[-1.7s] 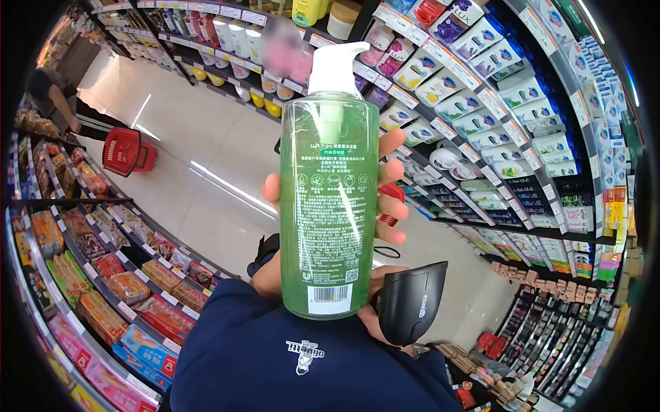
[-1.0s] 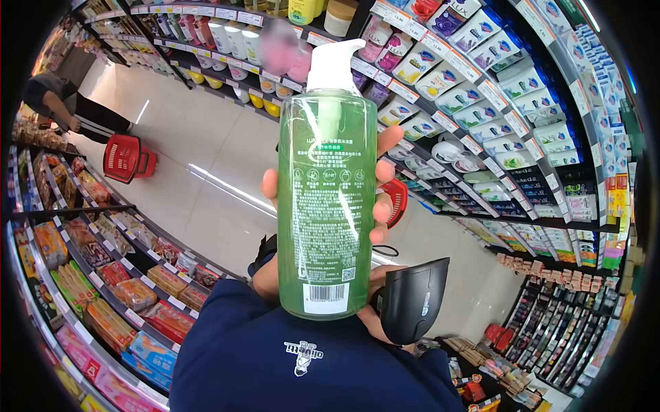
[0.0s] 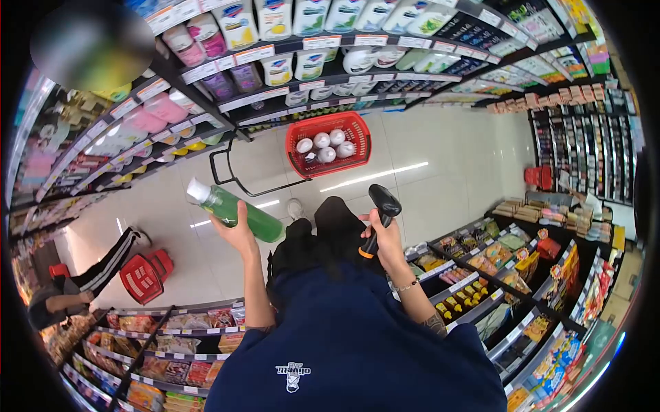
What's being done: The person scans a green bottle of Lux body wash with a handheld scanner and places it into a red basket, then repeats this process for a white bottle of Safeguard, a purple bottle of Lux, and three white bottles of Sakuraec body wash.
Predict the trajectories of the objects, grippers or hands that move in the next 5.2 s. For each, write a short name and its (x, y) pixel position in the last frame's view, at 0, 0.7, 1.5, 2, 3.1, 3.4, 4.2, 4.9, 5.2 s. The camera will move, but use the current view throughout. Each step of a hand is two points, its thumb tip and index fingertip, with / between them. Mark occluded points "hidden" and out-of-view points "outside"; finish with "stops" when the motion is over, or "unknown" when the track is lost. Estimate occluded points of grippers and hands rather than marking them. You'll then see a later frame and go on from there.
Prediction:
green Lux body wash bottle: (239, 213) (327, 157) (327, 151) (323, 151) (317, 150) (321, 146) (318, 156) (324, 148) (324, 148)
black handheld barcode scanner: (382, 211) (417, 183) (387, 204) (388, 205) (384, 208) stops
white Safeguard bottle with blue pump: (309, 65) (309, 65) (309, 65) (309, 65) (309, 65) (309, 65) (309, 65) (309, 65) (329, 89)
left hand: (242, 201)/(221, 199) (331, 155)/(304, 151) (332, 153)/(319, 152) (328, 150)/(312, 153) (316, 149)/(304, 156) (319, 150)/(309, 152) (318, 161)/(310, 162) (313, 116)/(295, 118) (316, 86)/(294, 86)
right hand: (374, 210)/(371, 211) (413, 178)/(408, 185) (387, 210)/(393, 205) (392, 211)/(394, 203) (387, 214)/(389, 206) stops

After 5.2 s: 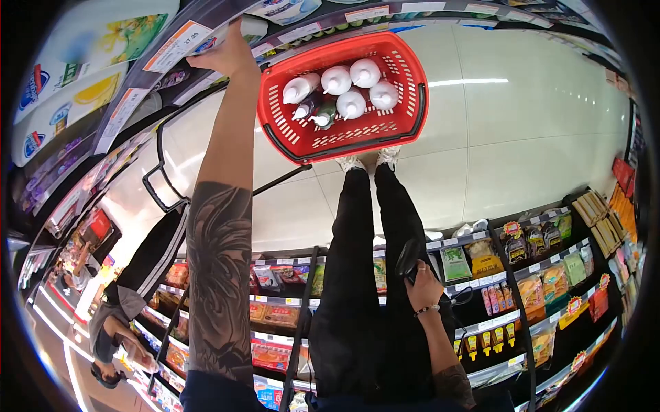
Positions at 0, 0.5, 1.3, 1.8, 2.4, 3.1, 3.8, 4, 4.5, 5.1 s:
black handheld barcode scanner: (408, 259) (405, 263) (438, 272) hidden hidden hidden hidden hidden hidden hidden
white Safeguard bottle with blue pump: (227, 35) (222, 43) (275, 179) hidden hidden hidden hidden hidden hidden hidden
left hand: (238, 13)/(191, 38) (208, 25)/(185, 59) (278, 195)/(257, 166) unknown
right hand: (409, 279)/(420, 261) (405, 282)/(417, 264) (416, 289)/(436, 277) unknown

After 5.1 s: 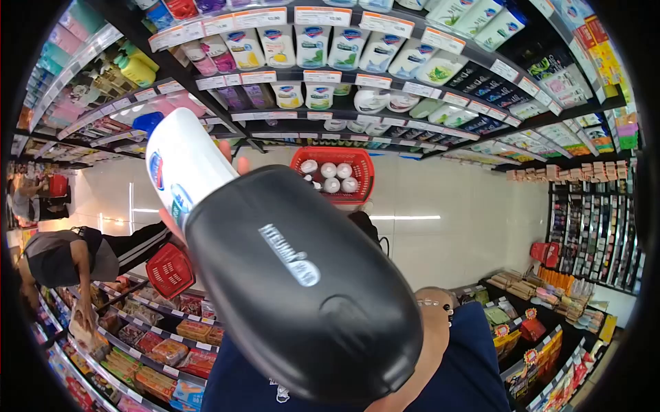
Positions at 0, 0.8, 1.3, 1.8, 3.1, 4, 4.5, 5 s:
black handheld barcode scanner: (304, 283) (377, 224) (384, 224) (408, 239) (397, 215) (388, 209) (393, 215) (394, 218)
white Safeguard bottle with blue pump: (186, 165) (230, 214) (218, 221) (235, 214) (230, 201) (221, 196) (223, 205) (225, 212)
left hand: (152, 212)/(191, 148) (187, 241)/(215, 192) (175, 250)/(209, 195) (190, 234)/(233, 193) (181, 225)/(220, 183) (179, 219)/(215, 177) (182, 229)/(217, 186) (234, 242)/(229, 192)
right hand: outside/(292, 348) (339, 286)/(352, 221) (352, 297)/(359, 224) (348, 298)/(374, 231) (369, 273)/(368, 222) (355, 275)/(362, 215) (356, 284)/(366, 220) (356, 287)/(367, 221)

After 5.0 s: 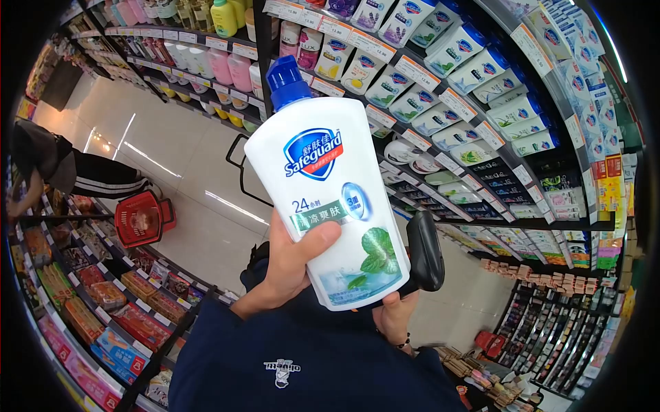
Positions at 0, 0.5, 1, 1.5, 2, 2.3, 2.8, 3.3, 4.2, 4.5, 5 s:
black handheld barcode scanner: (425, 254) (422, 247) (398, 329) (414, 287) (407, 293) (406, 292) (380, 232) (351, 242) (345, 271) stops
white Safeguard bottle with blue pump: (327, 198) (329, 193) (311, 205) (281, 209) (277, 209) (279, 210) (284, 198) (298, 199) (333, 155) (340, 154) (343, 154)
left hand: (336, 226)/(329, 182) (348, 234)/(332, 181) (303, 231)/(320, 159) (212, 235)/(331, 154) (208, 221)/(337, 155) (211, 218)/(338, 158) (236, 185)/(296, 158) (298, 195)/(299, 195) (327, 147)/(313, 148) (337, 145)/(321, 140) (347, 146)/(329, 137)
right hand: (383, 297)/(397, 251) (385, 286)/(391, 244) (391, 265)/(367, 256) (342, 316)/(382, 270) (333, 321)/(370, 278) (332, 318)/(369, 276) (352, 251)/(360, 230) (338, 251)/(353, 250) (344, 278)/(351, 272) stops

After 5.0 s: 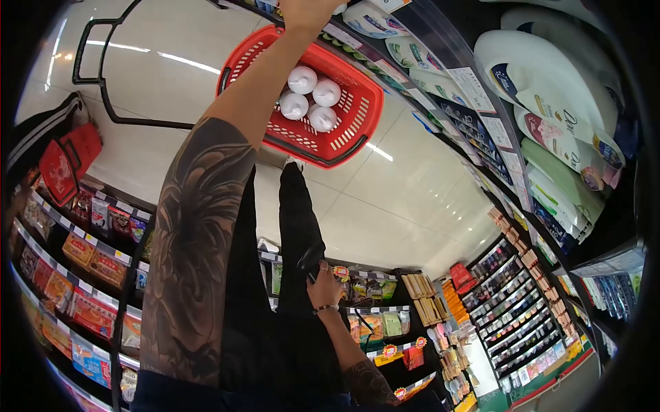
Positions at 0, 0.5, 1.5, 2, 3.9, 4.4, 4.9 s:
black handheld barcode scanner: (311, 260) (313, 259) (307, 253) (307, 306) (357, 319) (385, 331) (266, 394)
white Safeguard bottle with blue pump: (338, 7) hidden hidden outside stops
red shopping basket with black pull handle: (305, 98) (305, 98) (307, 96) (318, 110) (340, 200) (321, 187) (292, 244)
left hand: outside outside (100, 105)/(116, 97) (174, 157)/(175, 164) (279, 281)/(284, 283) (284, 287)/(283, 283) (283, 331)/(280, 321)
right hand: (310, 278)/(321, 264) (313, 276)/(323, 260) (309, 275)/(319, 257) (304, 324)/(312, 311) (348, 324)/(348, 318) (376, 335)/(376, 331) (269, 401)/(266, 391)

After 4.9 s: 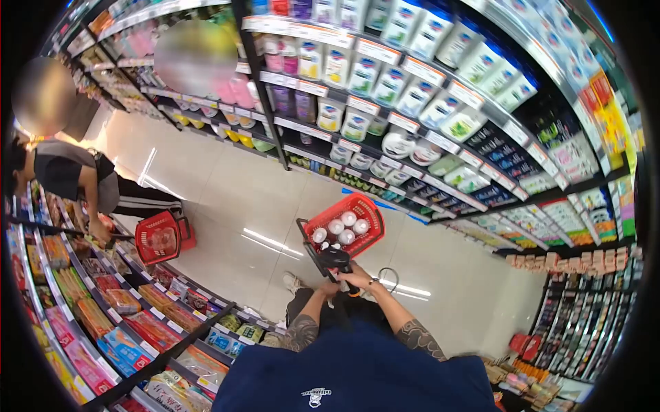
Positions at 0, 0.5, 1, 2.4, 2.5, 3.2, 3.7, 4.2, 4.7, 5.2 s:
black handheld barcode scanner: (336, 263) (298, 245) (318, 241) (228, 171) (219, 161) (200, 147) (241, 205) (309, 245) (324, 256) (319, 251)
red shopping basket with black pull handle: (345, 228) (339, 230) (342, 230) (303, 209) (297, 204) (281, 197) (292, 204) stops
left hand: (345, 286)/(343, 282) (309, 280)/(311, 274) (210, 290)/(211, 289) (149, 230)/(152, 232) (149, 231)/(152, 231) (152, 221)/(155, 222) (157, 206)/(160, 207) (200, 216)/(201, 216) (211, 212)/(212, 212) (215, 205)/(216, 204)
right hand: (337, 276)/(336, 272) (300, 259)/(301, 254) (317, 256)/(324, 251) (222, 178)/(232, 179) (212, 169)/(222, 172) (194, 155)/(206, 157) (236, 212)/(245, 213) (299, 250)/(303, 254) (313, 262)/(314, 266) (310, 257)/(313, 260)

